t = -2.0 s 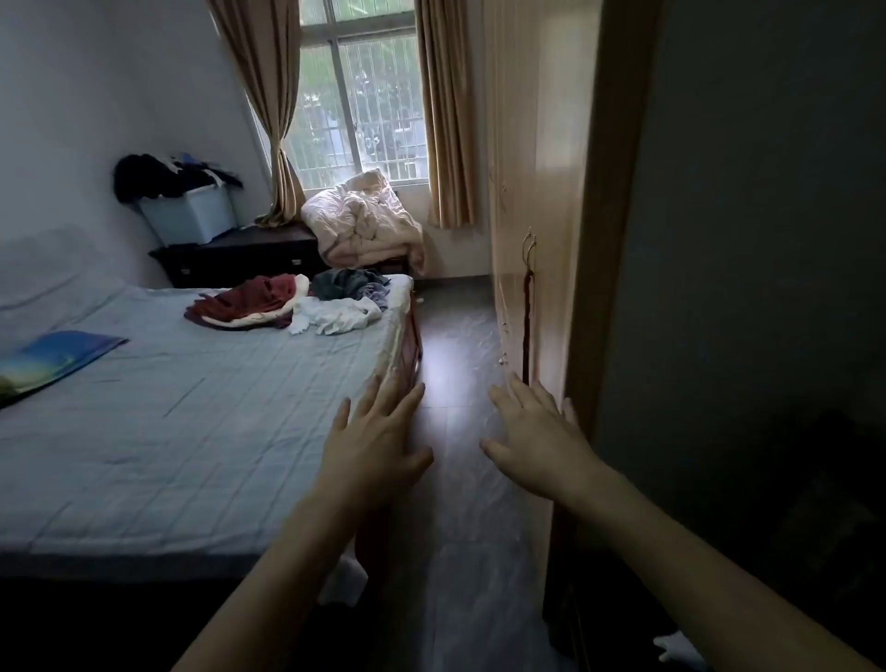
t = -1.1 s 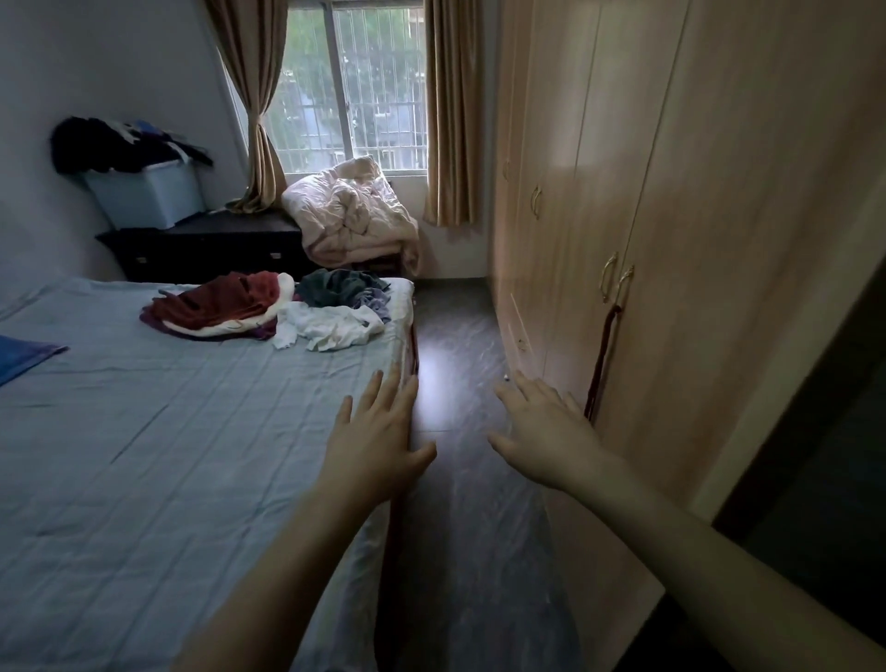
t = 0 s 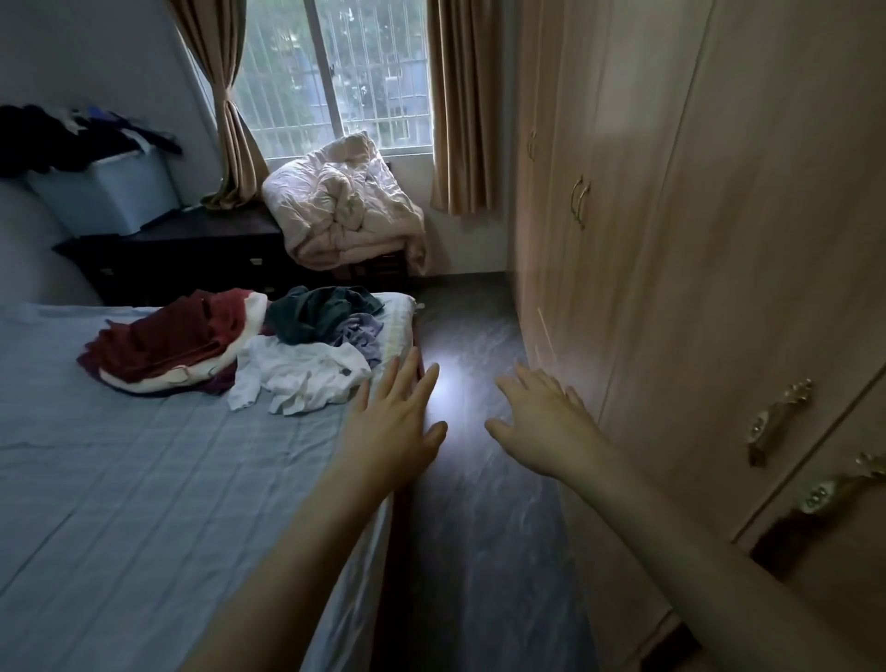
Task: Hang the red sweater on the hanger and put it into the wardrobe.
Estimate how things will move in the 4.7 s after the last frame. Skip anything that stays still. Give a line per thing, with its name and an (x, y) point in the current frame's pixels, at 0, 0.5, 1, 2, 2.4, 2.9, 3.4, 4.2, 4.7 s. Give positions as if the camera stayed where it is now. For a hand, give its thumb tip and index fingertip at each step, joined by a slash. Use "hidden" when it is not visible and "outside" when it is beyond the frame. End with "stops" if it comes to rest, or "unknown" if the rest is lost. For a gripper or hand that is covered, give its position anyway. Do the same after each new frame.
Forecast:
left hand: (445, 415)/(433, 352) (411, 296)/(404, 258) (416, 262)/(413, 234) (456, 197)/(451, 178) (441, 170)/(436, 153) (437, 164)/(431, 152) (453, 145)/(447, 135) (399, 145)/(390, 137) (343, 163)/(330, 157)
right hand: (489, 415)/(497, 370) (441, 288)/(453, 260) (445, 253)/(455, 229) (474, 195)/(476, 179) (457, 164)/(462, 149) (451, 158)/(456, 146) (462, 140)/(466, 131) (406, 140)/(406, 134) (350, 156)/(343, 152)

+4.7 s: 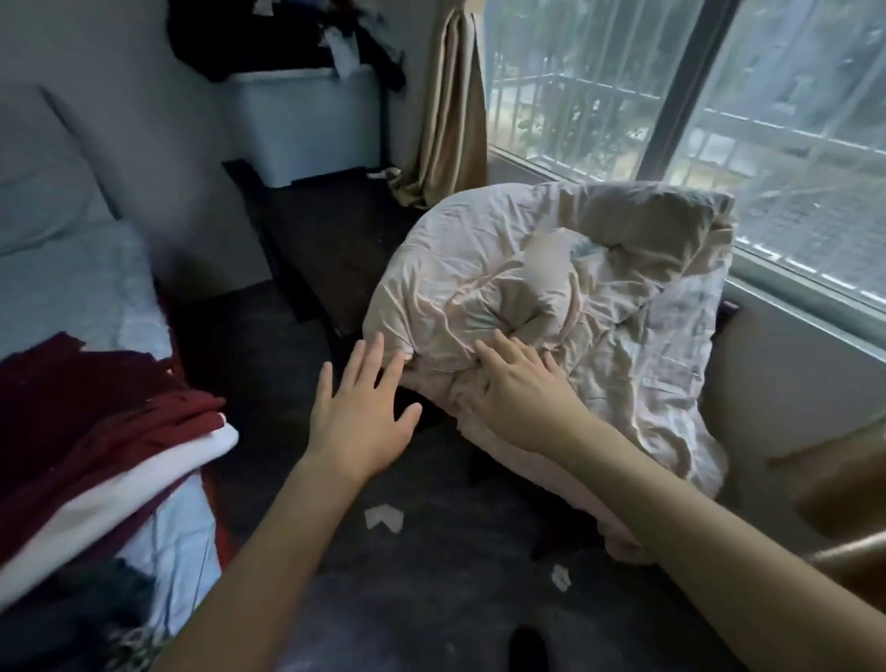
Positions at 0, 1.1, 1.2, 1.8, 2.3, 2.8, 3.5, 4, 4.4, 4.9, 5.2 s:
red sweater with black dashes: (90, 436) (90, 436) (90, 436) (90, 436) (90, 436) (90, 436) (90, 436) (90, 436) (90, 436) outside (5, 398)
left hand: (418, 394)/(398, 338) (134, 392)/(75, 371) (98, 394)/(35, 376) outside outside outside outside outside outside outside outside
right hand: (466, 384)/(476, 336) (161, 344)/(132, 314) (126, 346)/(92, 315) outside outside outside outside outside outside outside outside

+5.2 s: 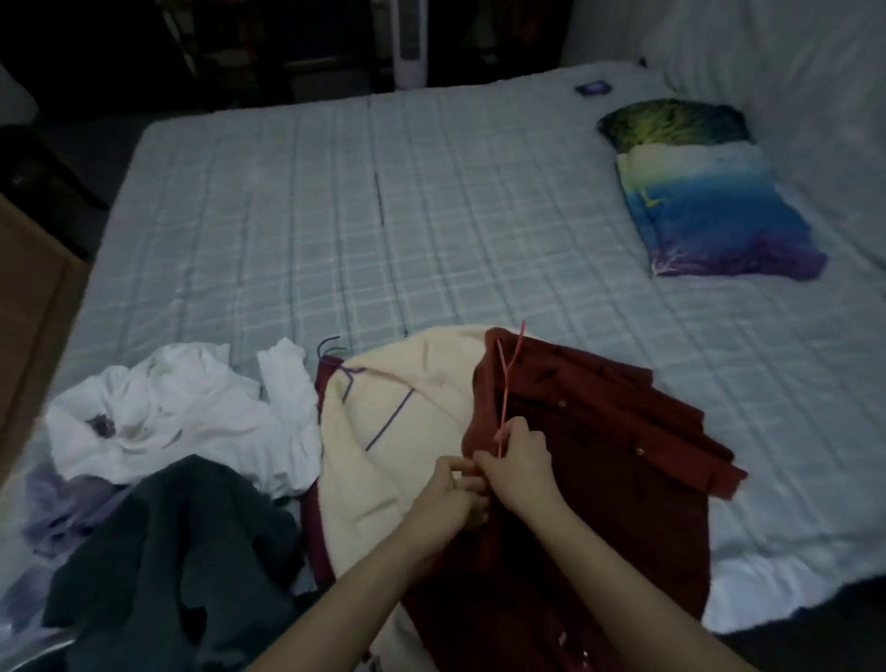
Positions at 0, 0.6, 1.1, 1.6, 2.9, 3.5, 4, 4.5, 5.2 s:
red sweater with black dashes: (588, 499) (608, 571) (656, 574) (734, 379) (150, 598) hidden hidden hidden hidden
red wire hanger: (507, 371) (657, 472) (795, 439) outside (1, 74) hidden hidden hidden hidden
left hand: (478, 514)/(478, 475) (564, 408)/(588, 381) (646, 362)/(629, 361) outside outside unknown
right hand: (479, 454)/(500, 443) (697, 628)/(672, 583) (839, 544)/(857, 604) outside (297, 147)/(217, 99) unknown

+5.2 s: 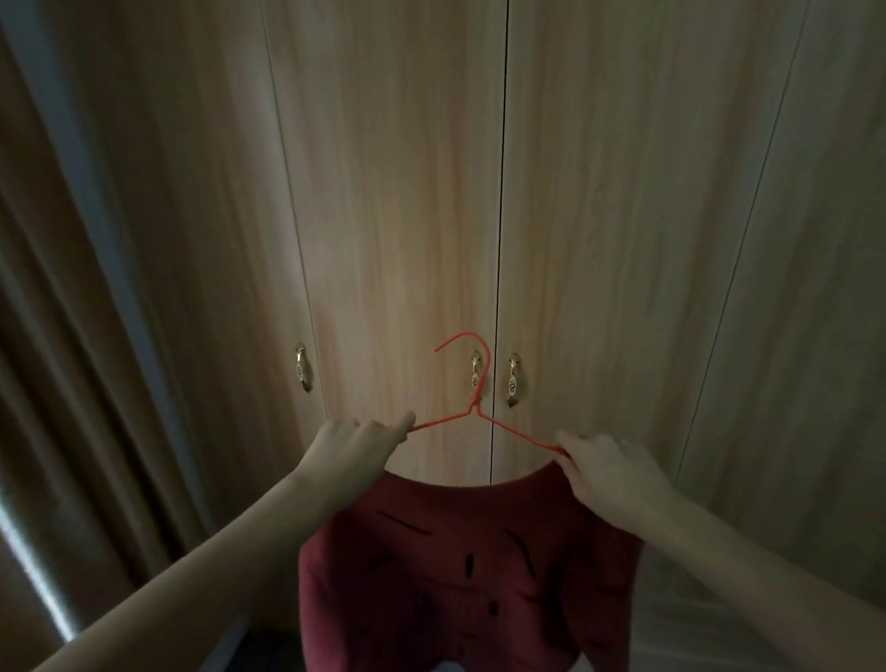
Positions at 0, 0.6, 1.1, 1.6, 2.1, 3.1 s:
red sweater with black dashes: (464, 575) (441, 499) (412, 477) (386, 495) (510, 641) outside
red wire hanger: (475, 407) (466, 397) (454, 406) (431, 427) (571, 541) (744, 551)
wooden wardrobe door with brass handle: (616, 291) (616, 291) (596, 315) (601, 335) (659, 376) (822, 381)
left hand: (394, 432)/(412, 409) (413, 416)/(424, 401) (391, 432)/(405, 408) (386, 432)/(380, 433) (504, 536)/(497, 531) (672, 538)/(662, 528)
right hand: (555, 451)/(560, 453) (517, 425)/(521, 430) (507, 375)/(510, 384) (511, 389)/(519, 403) (610, 477)/(620, 474) (850, 599)/(821, 593)

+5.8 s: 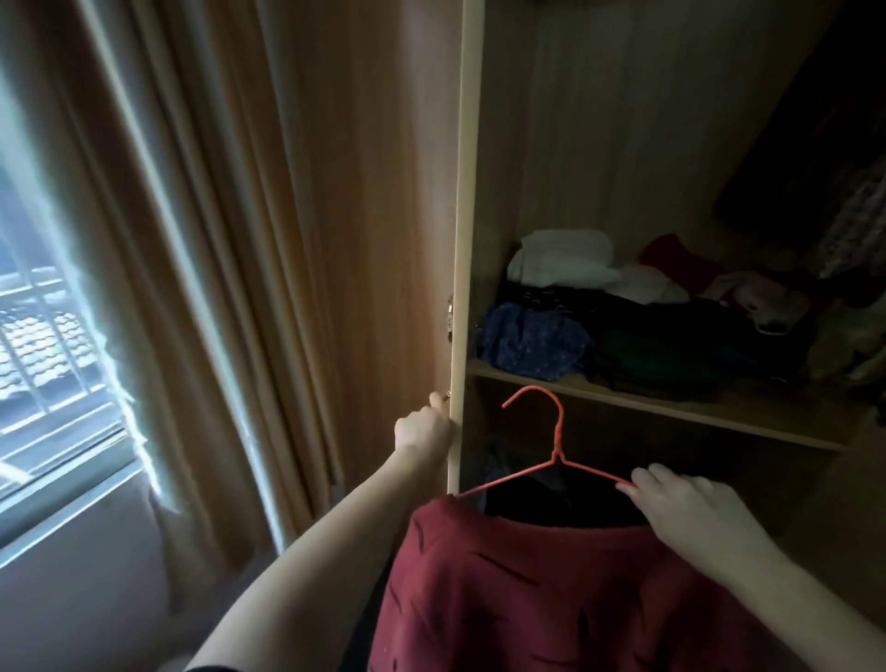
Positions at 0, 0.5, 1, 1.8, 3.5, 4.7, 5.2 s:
red sweater with black dashes: hidden (443, 565) (523, 584) (807, 338) outside (837, 30) (858, 165)
red wire hanger: hidden (479, 428) (601, 417) outside outside outside outside
wooden wardrobe door with brass handle: (467, 263) (420, 257) (536, 313) stops
left hand: (431, 424)/(429, 409) (365, 412)/(370, 395) (492, 439)/(484, 427) (737, 198)/(730, 196) outside outside (839, 90)/(842, 58)

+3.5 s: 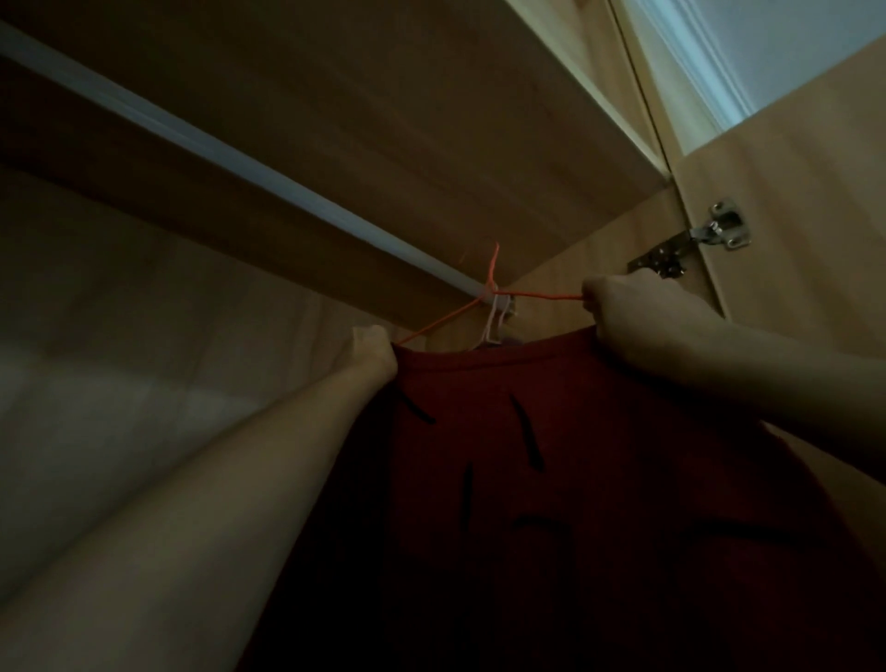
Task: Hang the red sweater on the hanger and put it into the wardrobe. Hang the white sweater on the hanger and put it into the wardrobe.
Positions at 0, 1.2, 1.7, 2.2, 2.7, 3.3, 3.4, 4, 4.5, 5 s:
red sweater with black dashes: (540, 513) (396, 567) hidden hidden hidden hidden hidden hidden hidden hidden
red wire hanger: (491, 291) (436, 344) (446, 349) (446, 349) hidden hidden hidden hidden hidden hidden
left hand: (374, 345)/(375, 350) (379, 445)/(357, 412) (399, 644)/(387, 567) outside unknown
right hand: (593, 305)/(589, 314) (524, 357)/(529, 357) (485, 545)/(518, 468) outside unknown

